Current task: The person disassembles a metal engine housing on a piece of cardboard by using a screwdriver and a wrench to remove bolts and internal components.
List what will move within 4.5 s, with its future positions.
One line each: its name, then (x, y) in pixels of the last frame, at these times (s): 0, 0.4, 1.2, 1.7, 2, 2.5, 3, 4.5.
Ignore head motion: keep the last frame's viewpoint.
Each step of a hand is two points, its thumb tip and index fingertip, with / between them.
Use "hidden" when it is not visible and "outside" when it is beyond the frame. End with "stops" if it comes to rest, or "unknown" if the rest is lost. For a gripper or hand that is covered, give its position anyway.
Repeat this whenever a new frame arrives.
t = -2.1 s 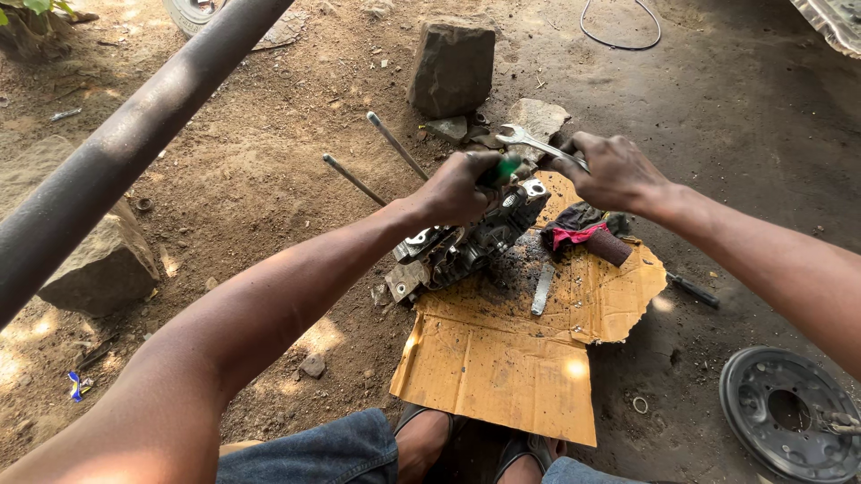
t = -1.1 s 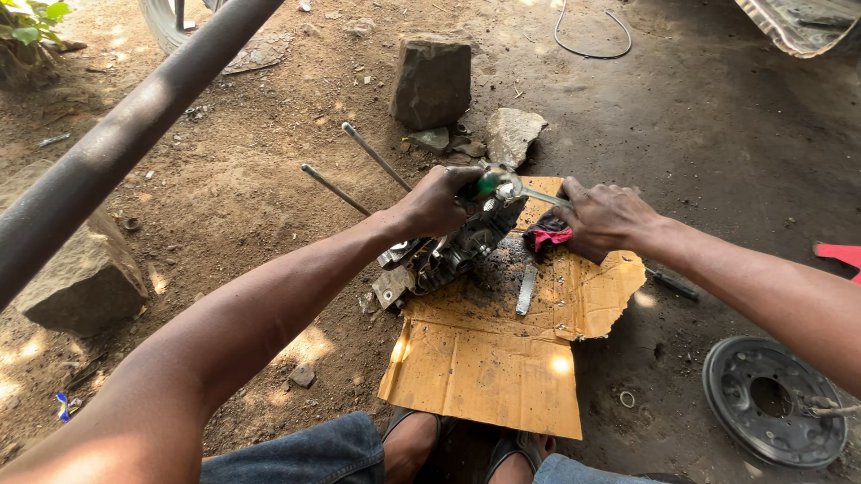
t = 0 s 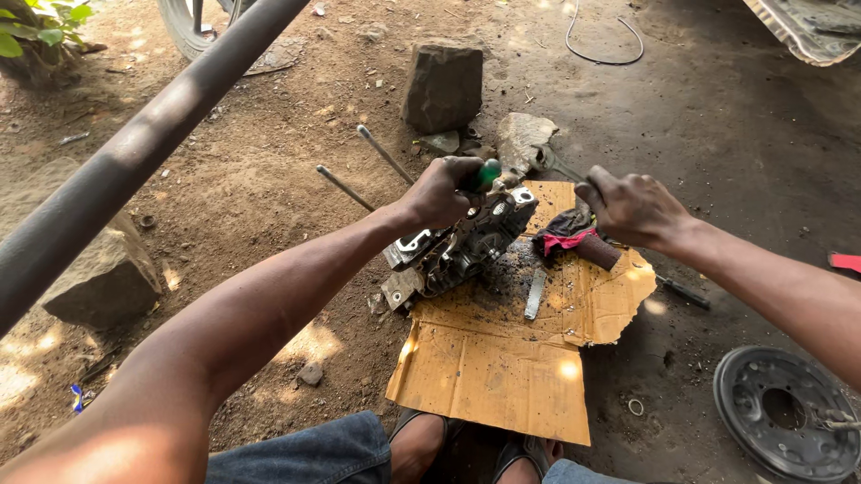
green-handled screwdriver: (480, 179) (473, 182) (468, 179) (464, 173) (460, 171) (457, 167) (448, 164) (456, 162)
silver open-ended wrench: (576, 176) (564, 186) (533, 117) (551, 127) (542, 157) (528, 139) (530, 87) (512, 146)
left hand: (483, 196)/(491, 177) (469, 196)/(484, 174) (469, 189)/(478, 182) (472, 193)/(477, 169) (469, 191)/(474, 161) (464, 187)/(472, 162) (453, 183)/(464, 161) (461, 176)/(470, 164)
right hand: (585, 188)/(598, 200) (577, 197)/(588, 199) (544, 133)/(556, 151) (546, 132)/(564, 151) (564, 166)/(575, 179) (537, 151)/(559, 166) (547, 114)/(563, 129) (517, 159)/(523, 159)

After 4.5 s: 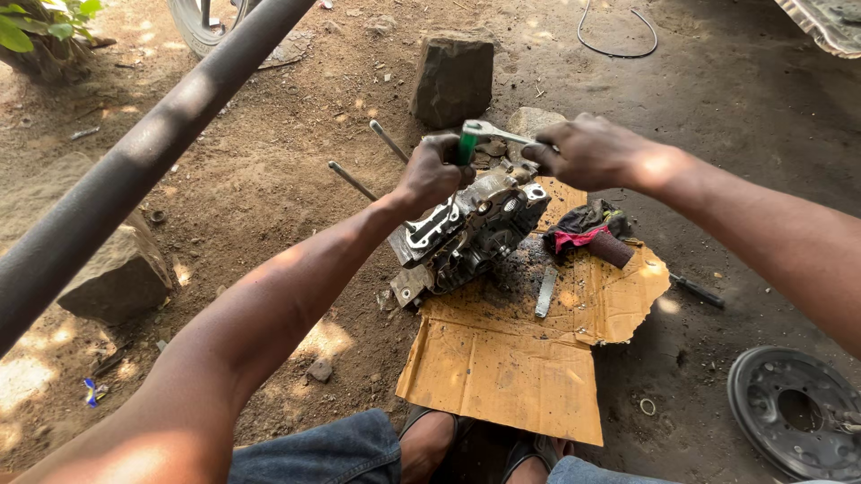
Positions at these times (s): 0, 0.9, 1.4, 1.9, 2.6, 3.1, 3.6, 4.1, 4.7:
green-handled screwdriver: (464, 156) (436, 234) (487, 170) (468, 192) (472, 188) (480, 188) (493, 178) (467, 156) (459, 182)
silver open-ended wrench: (522, 140) (570, 160) (600, 212) (592, 215) (532, 148) (505, 159) (531, 164) (550, 137) (555, 182)
left hand: (469, 170)/(478, 158) (441, 214)/(431, 219) (492, 187)/(503, 169) (477, 200)/(473, 195) (482, 194)/(482, 191) (494, 180)/(476, 192) (488, 200)/(488, 186) (481, 174)/(481, 150) (468, 190)/(470, 184)
right hand: (527, 153)/(533, 153) (602, 145)/(625, 147) (608, 210)/(645, 217) (596, 213)/(626, 224) (545, 161)/(564, 168) (535, 172)/(559, 188) (548, 176)/(567, 201) (561, 150)/(582, 174) (569, 189)/(592, 203)

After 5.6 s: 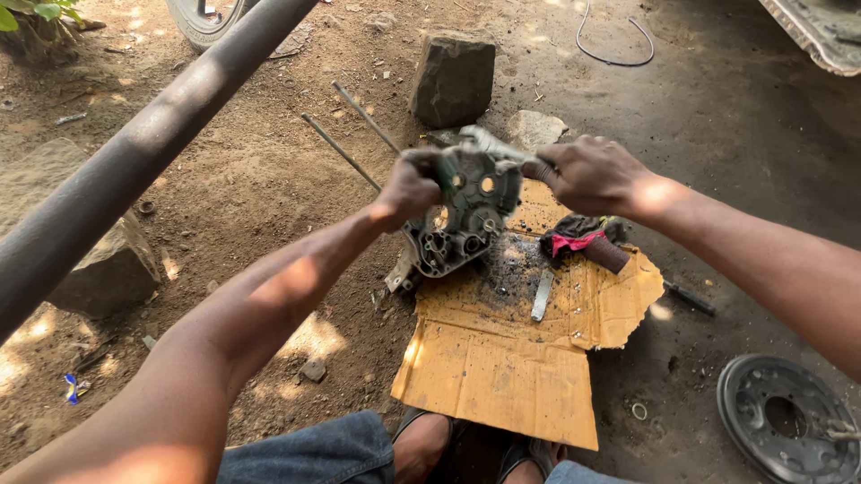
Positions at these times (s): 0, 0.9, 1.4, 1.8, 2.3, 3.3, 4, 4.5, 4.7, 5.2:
metal engine crankcase half with two long studs: (463, 208) (440, 188) (440, 188) (432, 188) (435, 186) (571, 240) (569, 218) stops
green-handled screwdriver: (437, 172) (352, 166) (356, 178) (357, 184) (350, 191) (473, 224) (530, 166) (524, 167) (533, 169) (545, 167)
silver open-ended wrench: (518, 155) (531, 184) (507, 163) (489, 155) (489, 147) (646, 225) (629, 194) (626, 196) (603, 158) (584, 137)
left hand: (457, 188)/(457, 168) (375, 166)/(372, 170) (365, 166)/(366, 172) (364, 165)/(367, 175) (355, 177)/(363, 185) (499, 217)/(498, 225) (535, 158)/(534, 150) (530, 163)/(526, 150) (536, 173)/(540, 150) (548, 175)/(549, 166)
right hand: (531, 165)/(542, 183) (556, 200)/(547, 197) (499, 174)/(512, 180) (500, 179)/(500, 173) (494, 167)/(492, 163) (642, 245)/(658, 240) (625, 198)/(639, 196) (621, 199)/(636, 199) (601, 162)/(597, 154) (592, 144)/(583, 137)

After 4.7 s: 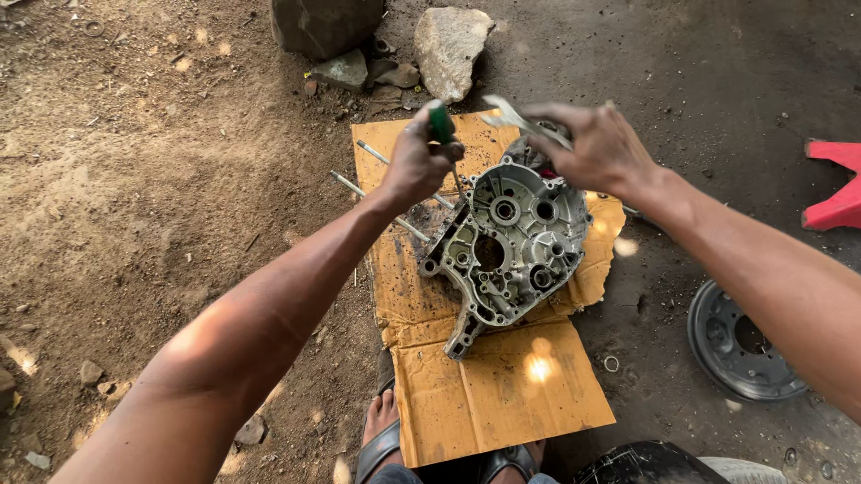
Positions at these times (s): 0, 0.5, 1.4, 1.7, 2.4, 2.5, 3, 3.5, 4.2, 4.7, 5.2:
green-handled screwdriver: (447, 144) (462, 130) (427, 158) (429, 165) (441, 176) (440, 174) (425, 195) (440, 171) (440, 175) (447, 182) (414, 195)
silver open-ended wrench: (537, 129) (510, 104) (550, 177) (542, 174) (494, 126) (489, 150) (487, 143) (530, 156) (520, 159) (518, 148) (477, 125)
left hand: (451, 150)/(451, 114) (467, 142)/(466, 127) (446, 160)/(436, 142) (447, 170)/(434, 132) (457, 193)/(449, 145) (459, 191)/(450, 160) (443, 207)/(440, 181) (458, 185)/(448, 143) (459, 193)/(448, 142) (460, 193)/(459, 166) (434, 202)/(416, 165)
right hand: (535, 138)/(528, 120) (522, 116)/(508, 103) (555, 188)/(546, 175) (543, 186)/(534, 171) (499, 150)/(480, 119) (492, 166)/(470, 139) (502, 154)/(487, 136) (540, 170)/(516, 154) (533, 172)/(507, 159) (522, 164)/(504, 146) (494, 145)/(476, 127)

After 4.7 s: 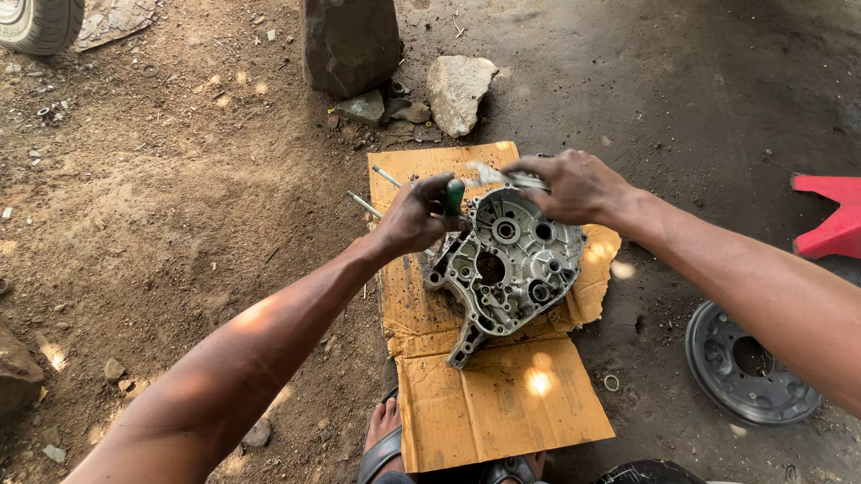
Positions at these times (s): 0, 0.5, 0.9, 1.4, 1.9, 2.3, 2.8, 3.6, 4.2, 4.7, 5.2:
metal engine crankcase half with two long studs: (507, 262) (507, 262) (507, 262) (507, 262) (507, 262) (507, 262) (507, 262) (504, 260) (504, 257) (545, 192) (506, 166)
green-handled screwdriver: (452, 208) (422, 220) (437, 203) (439, 203) (439, 207) (419, 211) (386, 227) (377, 237) (379, 221) (406, 199) (401, 226)
silver open-ended wrench: (518, 180) (479, 157) (515, 173) (510, 187) (497, 163) (491, 161) (590, 202) (593, 261) (603, 250) (636, 232) (572, 189)
left hand: (464, 219)/(464, 195) (439, 227)/(425, 193) (457, 214)/(446, 183) (456, 214)/(446, 178) (459, 216)/(450, 184) (436, 217)/(428, 181) (412, 235)/(395, 243) (401, 243)/(397, 244) (398, 235)/(381, 237) (429, 201)/(416, 211) (418, 219)/(411, 226)
right hand: (521, 194)/(505, 178) (494, 175)/(479, 159) (513, 193)/(500, 170) (516, 201)/(501, 188) (508, 175)/(491, 161) (503, 180)/(485, 164) (604, 220)/(602, 217) (565, 225)/(571, 244) (574, 206)/(564, 228) (610, 206)/(626, 229) (561, 204)/(557, 202)

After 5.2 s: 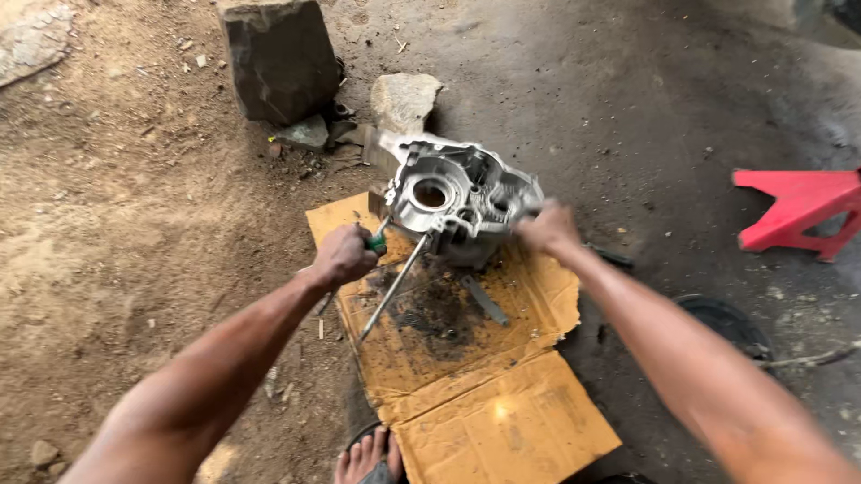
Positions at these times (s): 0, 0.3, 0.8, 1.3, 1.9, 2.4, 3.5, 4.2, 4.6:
metal engine crankcase half with two long studs: (457, 199) (454, 194) (460, 197) (457, 194) (463, 176) (486, 192) (504, 196) stops
green-handled screwdriver: (359, 258) (357, 257) (359, 166) (363, 195) (361, 129) (418, 120) (447, 236) (473, 335) (473, 335)
silver open-ended wrench: (531, 208) (520, 205) (523, 163) (500, 158) (515, 162) (565, 233) (577, 291) stops
flat grey metal scraper blade: (484, 300) (484, 300) (484, 300) (484, 300) (484, 300) (484, 300) (521, 296) (600, 205) (552, 129)
left hand: (377, 249)/(371, 257) (383, 247)/(370, 258) (370, 161)/(367, 178) (383, 142)/(385, 154) (385, 88)/(371, 103) (461, 137)/(428, 100) (446, 144)/(416, 118) (463, 186)/(419, 97) (461, 211)/(422, 99)
right hand: (521, 225)/(516, 223) (496, 227)/(503, 222) (514, 185)/(533, 165) (519, 187)/(511, 174) (535, 175)/(532, 170) (560, 232)/(564, 229) (514, 285)/(519, 269) (597, 171)/(584, 176) (569, 62)/(566, 96)

